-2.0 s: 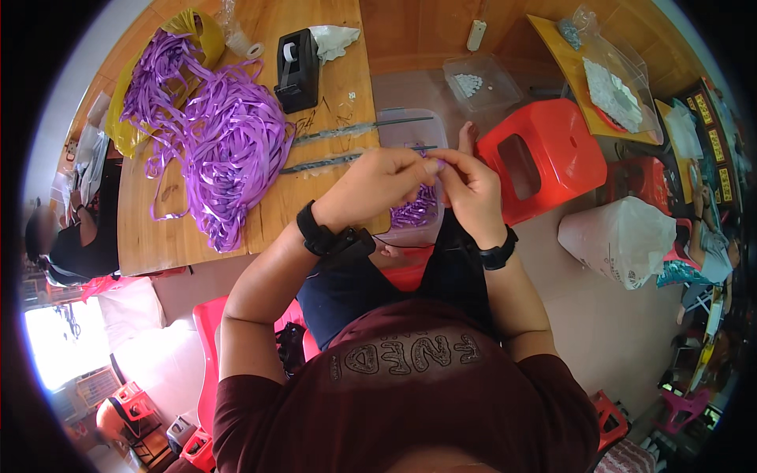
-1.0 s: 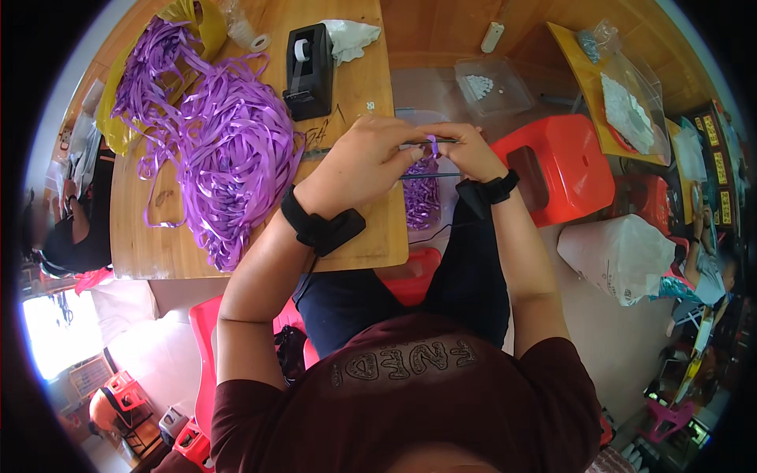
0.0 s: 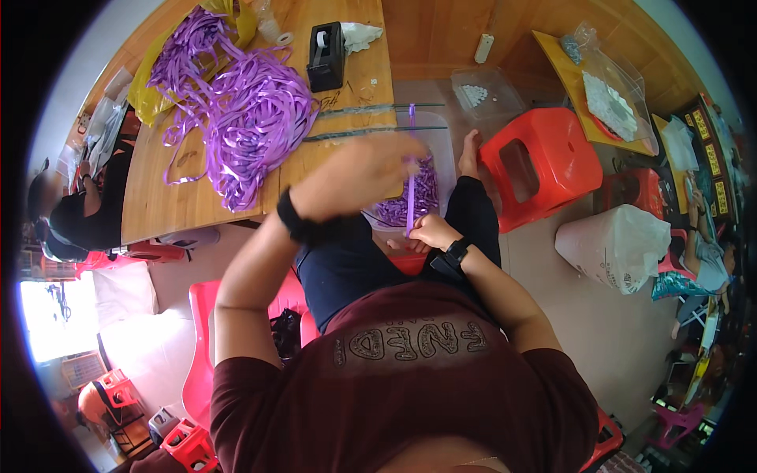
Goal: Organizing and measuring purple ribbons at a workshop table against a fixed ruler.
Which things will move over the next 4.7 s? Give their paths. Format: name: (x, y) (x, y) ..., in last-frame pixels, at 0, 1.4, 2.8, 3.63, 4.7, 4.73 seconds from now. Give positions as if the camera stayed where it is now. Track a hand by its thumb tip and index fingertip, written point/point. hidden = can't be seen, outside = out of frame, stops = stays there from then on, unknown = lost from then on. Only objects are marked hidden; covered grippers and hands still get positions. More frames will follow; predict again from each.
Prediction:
purple ribbon strip: (410, 195) (412, 185) (413, 190) (410, 117) (412, 127) (413, 126)
left hand: (410, 173)/(417, 159) (413, 223)/(409, 224) (418, 280)/(414, 271) (397, 81)/(400, 79) (406, 108)/(403, 109) (406, 108)/(403, 110)
right hand: (409, 235)/(410, 239) (422, 216)/(422, 219) (423, 170)/(417, 155) (405, 93)/(411, 95) (403, 178)/(403, 178) (404, 177)/(405, 176)

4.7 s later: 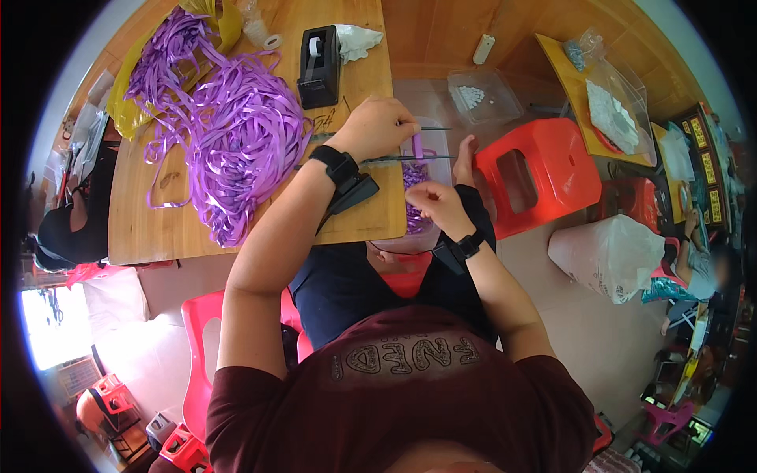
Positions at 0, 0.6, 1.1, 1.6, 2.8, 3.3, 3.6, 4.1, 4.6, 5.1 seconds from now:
purple ribbon strip: (418, 147) (415, 152) (421, 181) (422, 180) (417, 130) (418, 138) (422, 145) (415, 145) stops
left hand: (413, 129)/(409, 130) (410, 131)/(406, 131) (412, 128)/(402, 128) (414, 128)/(403, 128) (394, 92)/(391, 99) (412, 122)/(409, 120) (414, 128)/(410, 125) (407, 123)/(403, 122) (416, 156)/(415, 169) (423, 161)/(422, 177)
right hand: (406, 199)/(406, 197) (401, 181)/(405, 191) (418, 251)/(407, 240) (419, 247)/(410, 244) (411, 103)/(404, 92) (413, 112)/(409, 111) (430, 129)/(421, 124) (410, 164)/(405, 166) (418, 167)/(414, 175) (332, 58)/(335, 64)

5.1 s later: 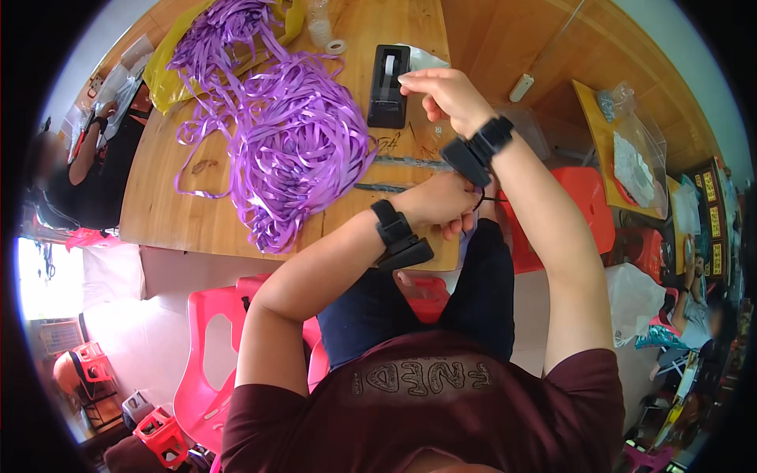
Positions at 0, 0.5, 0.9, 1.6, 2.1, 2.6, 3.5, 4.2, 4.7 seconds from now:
piece of clear tape: hidden (382, 76) (388, 139) (470, 178) (473, 169) hidden hidden hidden hidden
right hand: (404, 81)/(403, 86) (384, 72)/(387, 78) (387, 131)/(395, 135) (475, 179)/(482, 177) (486, 171)/(495, 164) (490, 185)/(477, 184) (476, 183)/(459, 183) (466, 182)/(450, 176) (493, 162)/(462, 177)

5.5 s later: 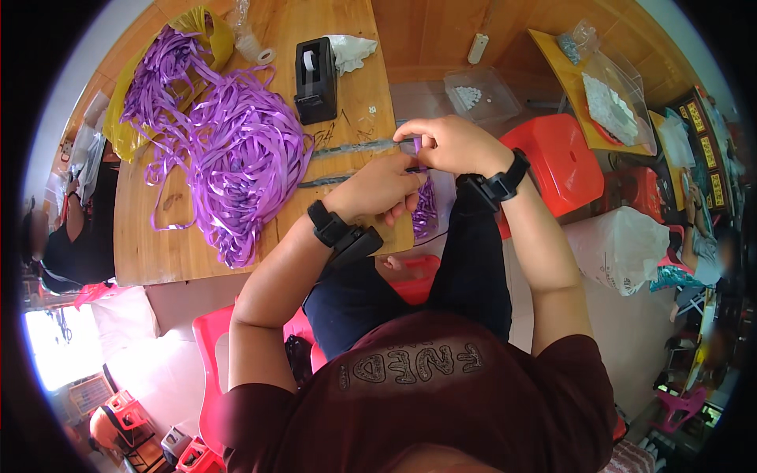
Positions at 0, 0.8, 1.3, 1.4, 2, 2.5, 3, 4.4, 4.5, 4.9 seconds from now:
purple ribbon strip: (418, 147) (422, 157) (421, 157) (420, 157) (420, 155) (421, 156) (439, 164) hidden hidden hidden
purple ribbon strip: (159, 227) (159, 227) (159, 227) (159, 227) (159, 227) (159, 227) (159, 227) (166, 227) (185, 245) (175, 236)
left hand: (422, 180)/(424, 184) (422, 179)/(423, 184) (421, 180)/(425, 180) (421, 180)/(425, 180) (424, 179)/(426, 180) (423, 182)/(428, 183) (422, 179)/(428, 172) (188, 224)/(183, 224) (182, 231)/(177, 234) (187, 228)/(185, 231)
right hand: (424, 154)/(405, 141) (430, 149)/(415, 147) (426, 152)/(425, 151) (427, 153)/(426, 152) (433, 147)/(420, 144) (424, 152)/(407, 153) (445, 140)/(432, 145) (454, 214)/(450, 200) (450, 213)/(446, 200) (439, 224)/(434, 211)

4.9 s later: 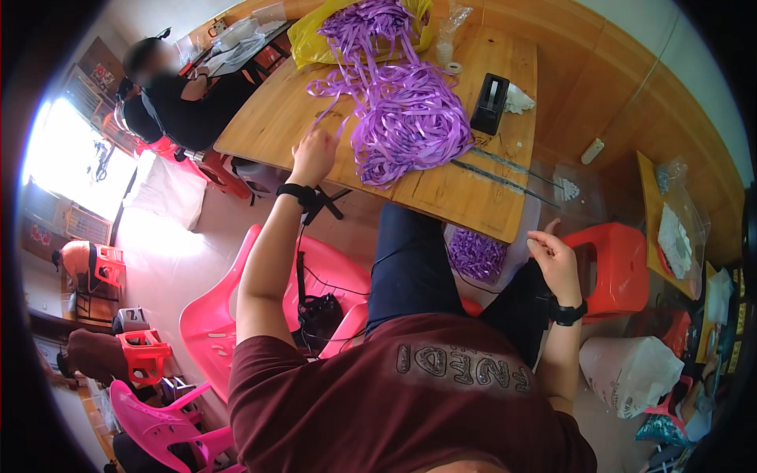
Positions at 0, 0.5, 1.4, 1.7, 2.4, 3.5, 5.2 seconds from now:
purple ribbon strip: (335, 132) (410, 279) (561, 240) (578, 196) hidden (514, 242) (517, 233)
left hand: (335, 140)/(329, 142) (409, 182)/(422, 190) (542, 272)/(555, 255) (547, 284)/(558, 269) (535, 193)/(548, 182) (490, 273)/(487, 269) (498, 270)/(490, 267)
right hand: (532, 244)/(532, 236) (466, 230)/(463, 198) (559, 231)/(553, 225) (571, 204)/(569, 195) (528, 193)/(523, 188) (485, 281)/(477, 282) (511, 259)/(509, 256)

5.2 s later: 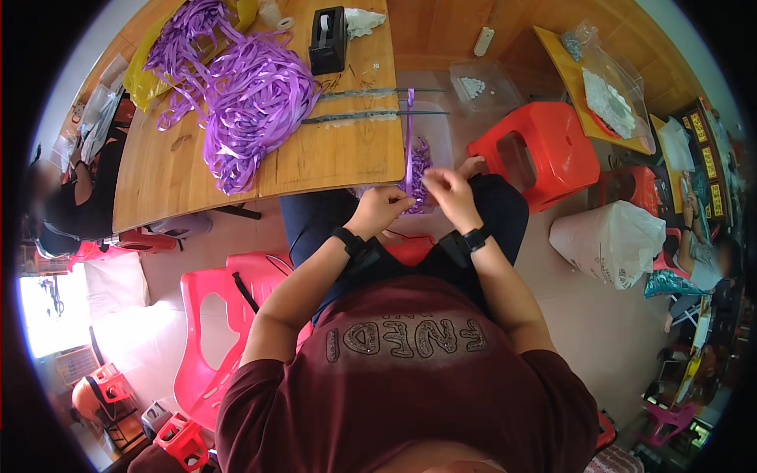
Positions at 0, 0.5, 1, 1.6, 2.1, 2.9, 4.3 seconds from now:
purple ribbon strip: (409, 160) (412, 169) (417, 171) (416, 173) (419, 162) (410, 100) (410, 115)
left hand: (412, 204)/(404, 203) (416, 209)/(408, 215) (423, 217)/(414, 224) (425, 227)/(415, 226) (420, 254)/(419, 238) (406, 71)/(401, 71) (405, 94)/(405, 96)
right hand: (421, 187)/(419, 183) (406, 123)/(406, 124) (408, 123)/(405, 121) (412, 125)/(405, 123) (422, 145)/(417, 132) (403, 75)/(409, 76) (409, 134)/(406, 133)

